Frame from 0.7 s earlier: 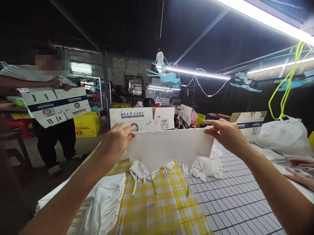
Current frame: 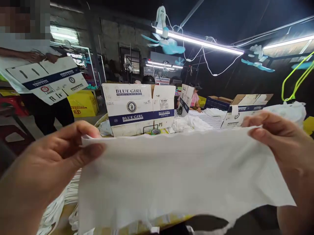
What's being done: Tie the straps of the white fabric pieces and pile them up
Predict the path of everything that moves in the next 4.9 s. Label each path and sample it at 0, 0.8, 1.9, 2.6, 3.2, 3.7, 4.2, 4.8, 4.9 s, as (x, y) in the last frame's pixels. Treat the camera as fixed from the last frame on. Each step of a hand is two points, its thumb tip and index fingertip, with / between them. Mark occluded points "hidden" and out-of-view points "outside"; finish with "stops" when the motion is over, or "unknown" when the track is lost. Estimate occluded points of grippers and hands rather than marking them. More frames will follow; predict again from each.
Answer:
white camisole with straps: (182, 178) (158, 173) stops
left hand: (107, 148)/(100, 143) (138, 163)/(137, 156) (164, 171)/(167, 163) (181, 180)/(182, 169) unknown
right hand: (248, 130)/(250, 127) (177, 156)/(176, 153) (195, 221)/(196, 230) (186, 222)/(185, 223) (198, 234)/outside outside/(238, 231) (234, 202)/(233, 204) (203, 186)/(196, 179) (200, 188)/(194, 183)

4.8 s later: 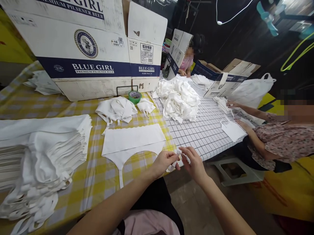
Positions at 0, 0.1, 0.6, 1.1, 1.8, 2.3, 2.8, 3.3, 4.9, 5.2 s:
left hand: (179, 155)/(181, 161) (178, 155)/(180, 162) (151, 145)/(153, 140) (147, 143)/(149, 143) (149, 140)/(149, 142) (148, 140)/(149, 142) (149, 141)/(149, 142) (149, 148)/(150, 140) (125, 167)/(127, 152) (125, 168)/(126, 152)
right hand: (184, 155)/(178, 149) (180, 157)/(175, 152) (168, 146)/(161, 144) (157, 143)/(154, 142) (155, 140)/(151, 140) (153, 139)/(150, 141) (150, 139)/(148, 140) (162, 148)/(158, 146) (120, 216)/(120, 224) (145, 234)/(140, 233)

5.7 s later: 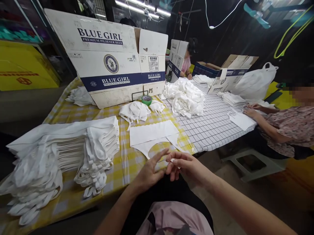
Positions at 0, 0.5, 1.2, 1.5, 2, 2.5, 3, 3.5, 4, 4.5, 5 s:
left hand: (164, 167)/(168, 150) (162, 152)/(165, 150) (155, 141)/(157, 147) (153, 143)/(154, 149) (144, 141)/(145, 143) (146, 140)/(146, 140) (146, 139)/(145, 140) (146, 139)/(146, 140) (146, 140)/(147, 140) (141, 139)/(144, 132) (135, 137)/(133, 131)
right hand: (174, 160)/(168, 161) (167, 149)/(160, 142) (164, 141)/(159, 134) (157, 143)/(155, 146) (151, 138)/(152, 139) (147, 137)/(146, 138) (145, 137)/(145, 138) (148, 137)/(146, 139) (151, 139)/(148, 141) (150, 155)/(145, 152) (168, 156)/(160, 151)

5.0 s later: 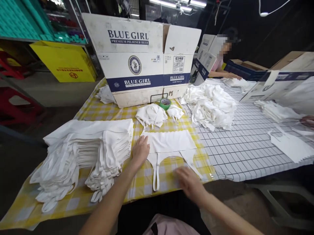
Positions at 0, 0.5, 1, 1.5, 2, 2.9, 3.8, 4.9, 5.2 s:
white camisole with straps: (168, 144) (166, 143) (168, 142) (168, 142) (172, 133) (176, 161) outside (90, 132) (90, 132)
left hand: (148, 144)/(147, 137) (143, 138)/(141, 138) (152, 149)/(150, 138) (149, 136)/(145, 137) (152, 126)/(151, 126) (144, 177)/(149, 176) unknown
right hand: (182, 179)/(173, 170) (189, 133)/(189, 134) (187, 140)/(185, 133) (188, 134)/(189, 133) (194, 125)/(193, 125) (210, 168)/(204, 168) (118, 142)/(126, 147) (96, 148)/(93, 140) (100, 152)/(97, 140)

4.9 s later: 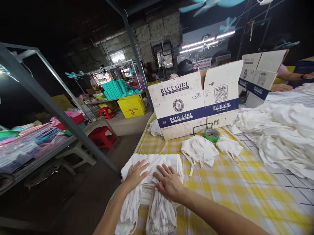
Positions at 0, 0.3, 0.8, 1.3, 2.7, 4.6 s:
white camisole with straps: (199, 149) (199, 149) (199, 149) (197, 147) (240, 192) hidden
crumpled white fabric piece: hidden hidden hidden hidden (223, 161) (203, 157)
left hand: (147, 172)/(149, 164) (146, 172)/(148, 165) (142, 168)/(142, 161) (180, 189)/(177, 169) (248, 173)/(250, 178) (210, 162)/(213, 158)
right hand: (157, 184)/(154, 174) (160, 190)/(157, 176) (171, 176)/(169, 165) (202, 150)/(200, 144) (285, 205)/(266, 186) unknown

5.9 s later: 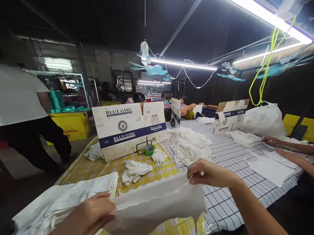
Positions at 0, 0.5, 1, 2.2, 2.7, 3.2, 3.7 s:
white camisole with straps: (157, 204) (157, 204) (150, 199) (151, 198) (154, 204) (155, 200) (155, 200)
right hand: (193, 182)/(193, 186) (202, 169)/(201, 174) (187, 171)/(192, 176) (184, 168)/(187, 170) (175, 181)/(176, 183) (169, 184)/(166, 177) (172, 189)/(170, 179)

